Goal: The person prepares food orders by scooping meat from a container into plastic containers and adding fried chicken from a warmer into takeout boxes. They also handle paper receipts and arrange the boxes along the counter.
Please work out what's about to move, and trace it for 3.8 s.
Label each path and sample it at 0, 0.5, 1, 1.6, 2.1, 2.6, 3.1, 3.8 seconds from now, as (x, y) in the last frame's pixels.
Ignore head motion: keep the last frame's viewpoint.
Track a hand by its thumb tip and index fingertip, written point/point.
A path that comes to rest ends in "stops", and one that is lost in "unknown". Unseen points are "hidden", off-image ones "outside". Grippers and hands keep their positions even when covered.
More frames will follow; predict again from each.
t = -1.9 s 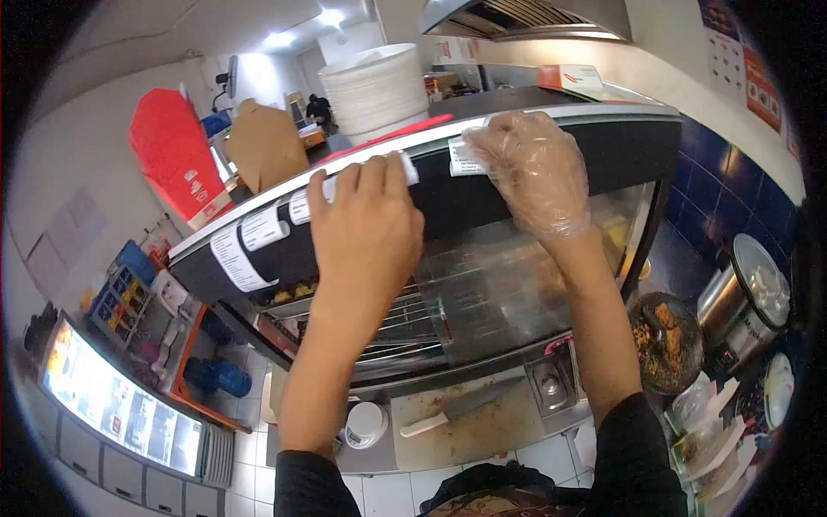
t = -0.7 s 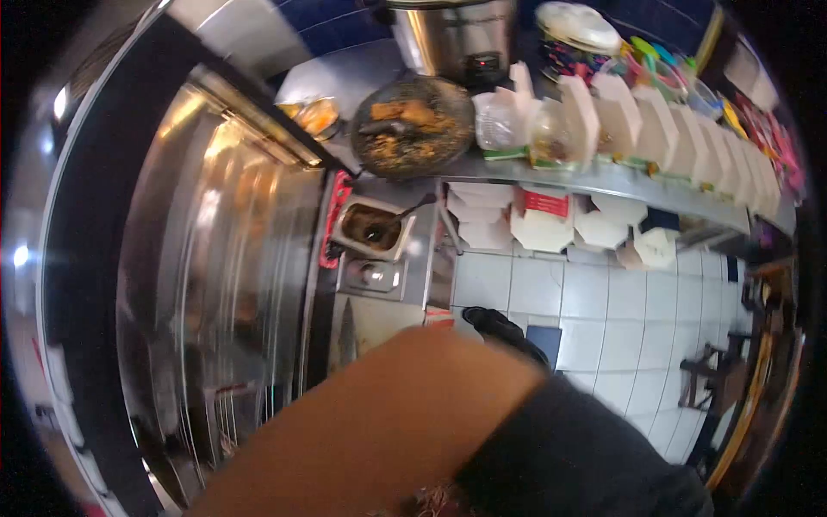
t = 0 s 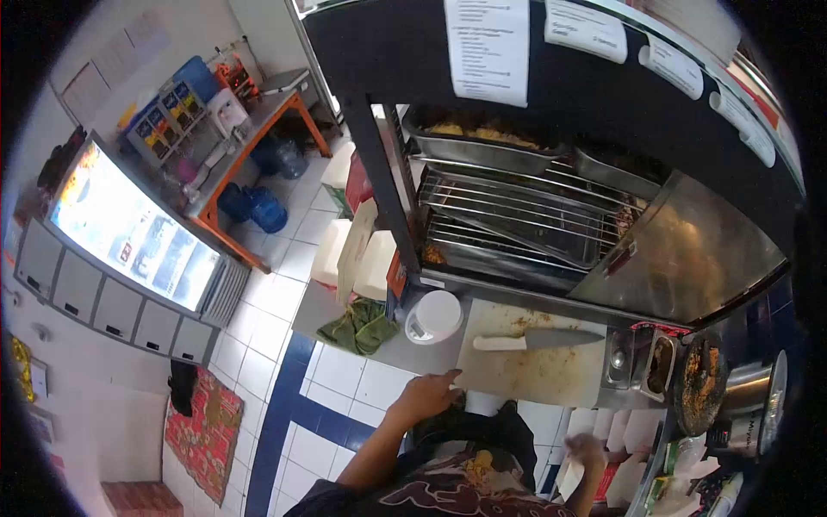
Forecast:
left hand: (459, 388)/(458, 368) (442, 295)/(448, 288) (521, 407)/(530, 395) (595, 445)/(593, 436) (511, 433)/(510, 426) (529, 438)/(520, 437) (718, 467)/(720, 458) unknown
right hand: (564, 440)/(571, 445) (535, 367)/(534, 351) (587, 446)/(586, 435) (685, 459)/(680, 454) (733, 416)/(737, 400) unknown

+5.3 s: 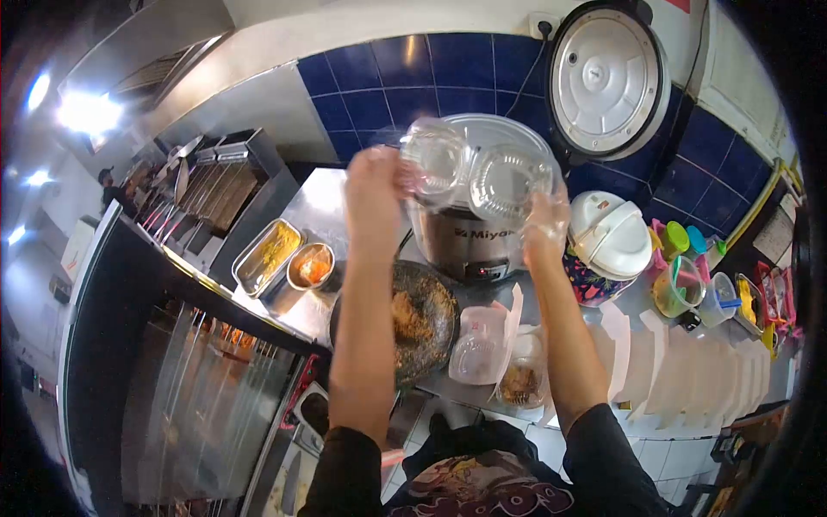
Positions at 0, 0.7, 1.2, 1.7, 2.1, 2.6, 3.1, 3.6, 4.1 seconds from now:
clear plastic clamshell container: (433, 160) (405, 369) (387, 498) outside outside outside outside outside outside
stack of clear plastic clamshell containers: (507, 181) (473, 151) stops
left hand: (379, 149)/(390, 151) (369, 423)/(377, 420) outside outside outside outside outside outside outside
right hand: (537, 185)/(550, 175) (527, 184)/(550, 192) outside/(362, 501) outside outside (111, 485)/(101, 467) (108, 472)/(100, 451) outside/(137, 501) outside/(140, 516)

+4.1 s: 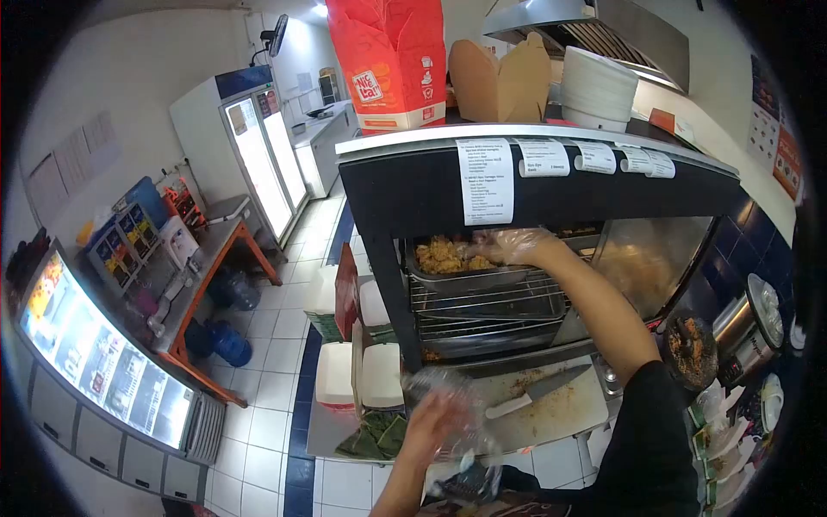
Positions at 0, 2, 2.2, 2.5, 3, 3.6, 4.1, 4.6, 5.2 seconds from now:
clear plastic clamshell container: (457, 433) (625, 473) (661, 474) (669, 474) (583, 479) (440, 468) (447, 460) (470, 444) (580, 463)
fried chicken pieces: (476, 249) hidden (723, 485) (717, 486) hidden hidden hidden hidden (718, 480)
fried chicken piece: hidden hidden hidden hidden hidden hidden (496, 239) (510, 250) (715, 451)
left hand: (440, 398)/(450, 388) (632, 450)/(638, 448) (667, 457)/(669, 457) (676, 454)/(674, 452) (573, 480)/(574, 480) (425, 475)/(431, 465) (421, 452)/(431, 452) (446, 441)/(452, 442) (583, 446)/(579, 450)

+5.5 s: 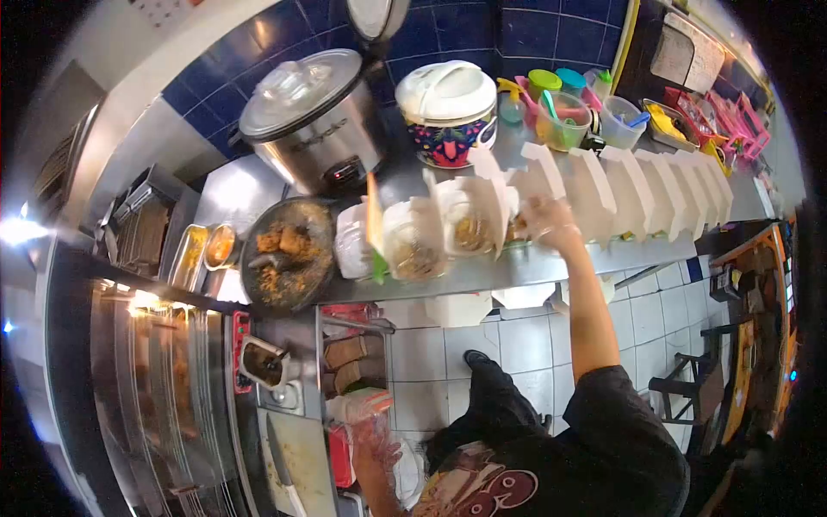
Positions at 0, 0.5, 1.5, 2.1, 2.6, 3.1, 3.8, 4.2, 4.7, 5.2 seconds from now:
clear plastic clamshell container: (377, 433) (396, 405) (399, 424) (355, 472) (325, 502) (319, 502) (314, 479) (313, 449) (283, 445) (282, 454)
metal spoon: (280, 356) (280, 356) (280, 356) (280, 356) (280, 356) (271, 357) (259, 358) (261, 359) stops
left hand: (357, 436)/(363, 425) (387, 385)/(393, 379) (389, 412)/(397, 409) unknown
right hand: (526, 215)/(531, 203) (528, 235)/(525, 219) (472, 332)/(478, 331) unknown

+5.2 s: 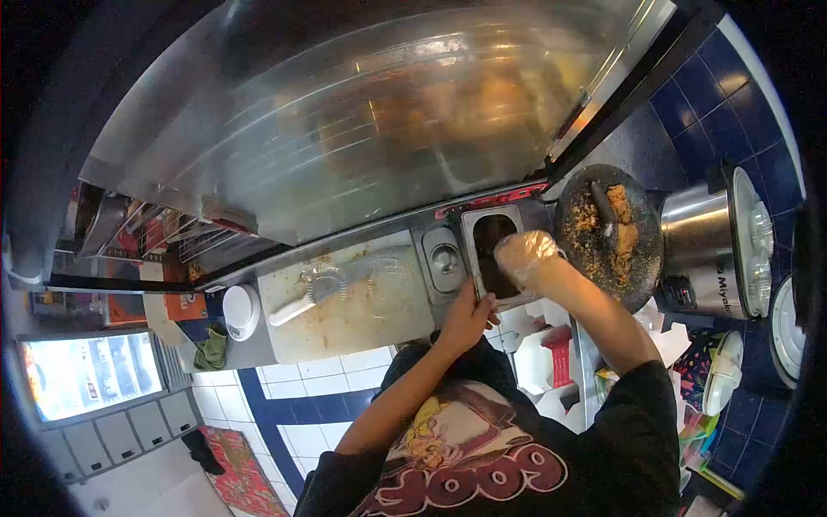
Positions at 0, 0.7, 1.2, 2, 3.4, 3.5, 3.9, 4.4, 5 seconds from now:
metal spoon: (501, 258) (514, 274) (515, 269) (517, 261) (508, 253) (503, 261) (517, 269) (521, 264) (510, 272)
left hand: (492, 293)/(485, 274) (483, 290)/(482, 268) (476, 283)/(479, 263) (380, 325)/(384, 326) (493, 298)/(483, 284) (495, 297)/(484, 286) (491, 297)/(485, 282) stops
right hand: (520, 263)/(518, 257) (528, 277)/(526, 272) (526, 279)/(518, 271) (531, 262)/(525, 253) (519, 255)/(518, 249) (511, 260)/(512, 258) (528, 268)/(527, 265) (536, 267)/(526, 261) (530, 273)/(528, 267)

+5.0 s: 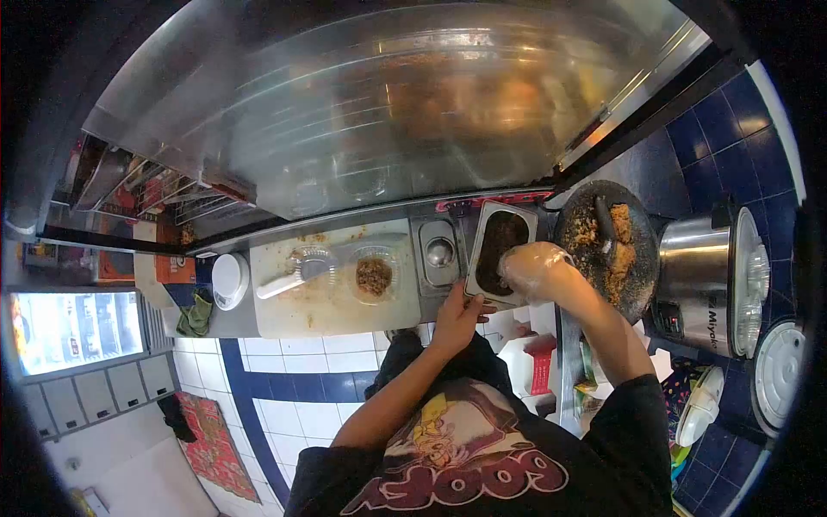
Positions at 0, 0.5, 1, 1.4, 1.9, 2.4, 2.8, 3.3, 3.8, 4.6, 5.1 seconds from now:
metal spoon: (504, 274) (515, 262) (526, 257) (523, 262) (524, 262) (386, 273) (399, 273) (506, 254) (508, 271) (512, 276) (517, 266)
left hand: (479, 294)/(476, 277) (478, 291)/(472, 272) (478, 292)/(474, 273) (477, 292)/(476, 274) (471, 294)/(468, 281) (381, 340)/(383, 326) (391, 338)/(395, 325) (483, 291)/(478, 287) stops
right hand: (524, 278)/(523, 272) (540, 266)/(530, 255) (549, 271)/(537, 259) (541, 274)/(538, 260) (541, 280)/(533, 269) (413, 301)/(403, 281) (420, 290)/(417, 272) (516, 258)/(514, 253) (527, 278)/(524, 273) (531, 279)/(523, 270) (544, 276)/(532, 264)

